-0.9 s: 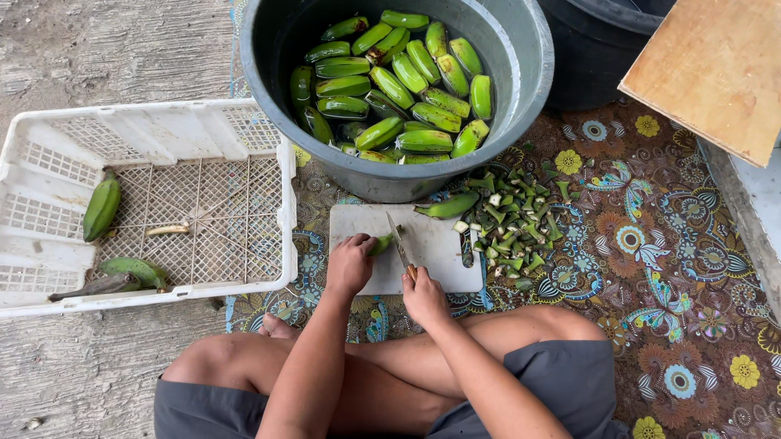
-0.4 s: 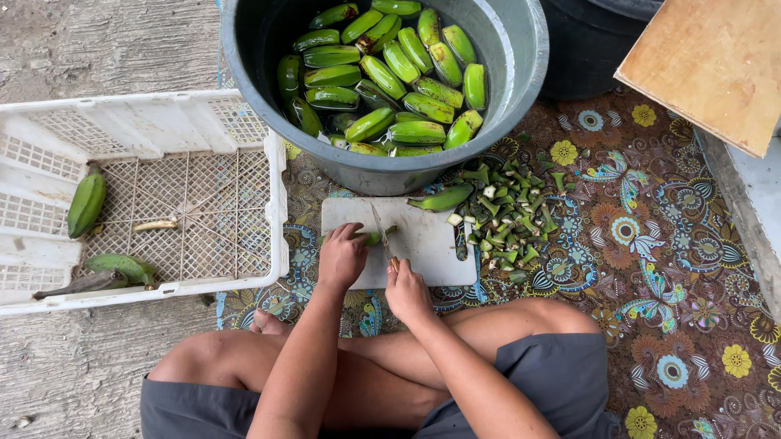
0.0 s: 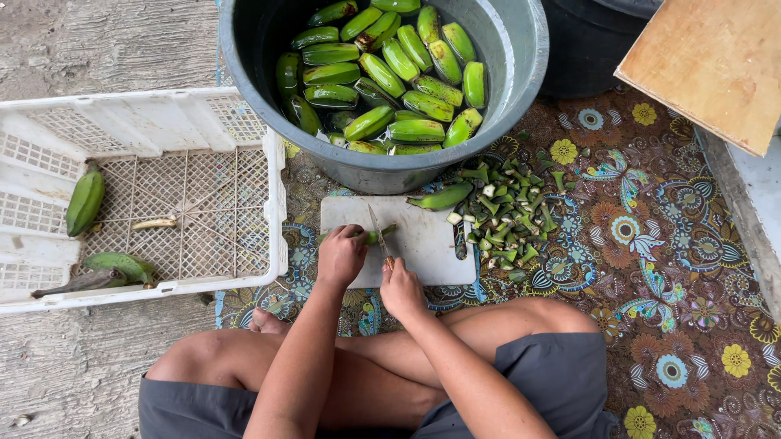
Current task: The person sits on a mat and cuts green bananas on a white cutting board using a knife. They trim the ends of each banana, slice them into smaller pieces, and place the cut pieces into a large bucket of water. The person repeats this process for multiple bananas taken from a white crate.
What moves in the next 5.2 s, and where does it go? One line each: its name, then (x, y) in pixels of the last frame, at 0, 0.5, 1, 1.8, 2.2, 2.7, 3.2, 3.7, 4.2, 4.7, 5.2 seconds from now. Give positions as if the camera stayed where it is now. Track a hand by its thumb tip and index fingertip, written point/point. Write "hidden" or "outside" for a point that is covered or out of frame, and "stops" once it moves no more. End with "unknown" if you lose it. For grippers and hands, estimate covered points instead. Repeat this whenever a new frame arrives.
kitchen knife: (382, 240) (383, 237) (379, 237) (379, 241) (379, 239) (379, 245) (378, 246) (382, 252) (453, 235) (386, 246) (385, 247)
green banana stem piece: hidden hidden hidden hidden hidden hidden hidden (387, 226) (432, 232) stops
left hand: (366, 247)/(367, 237) (362, 246)/(367, 237) (361, 246)/(366, 237) (363, 248)/(367, 235) (362, 249)/(367, 237) (363, 247)/(367, 237) (364, 244)/(367, 235) (362, 244)/(365, 232) (350, 233)/(313, 238) (369, 254)/(370, 237) (363, 249)/(370, 240)
right hand: (389, 265)/(392, 271) (388, 266)/(389, 271) (386, 266)/(387, 273) (387, 272)/(389, 275) (386, 268)/(390, 267) (385, 278)/(393, 276) (381, 276)/(392, 276) (385, 281)/(395, 285) (431, 254)/(447, 258) (394, 275)/(394, 281) (390, 276)/(393, 285)

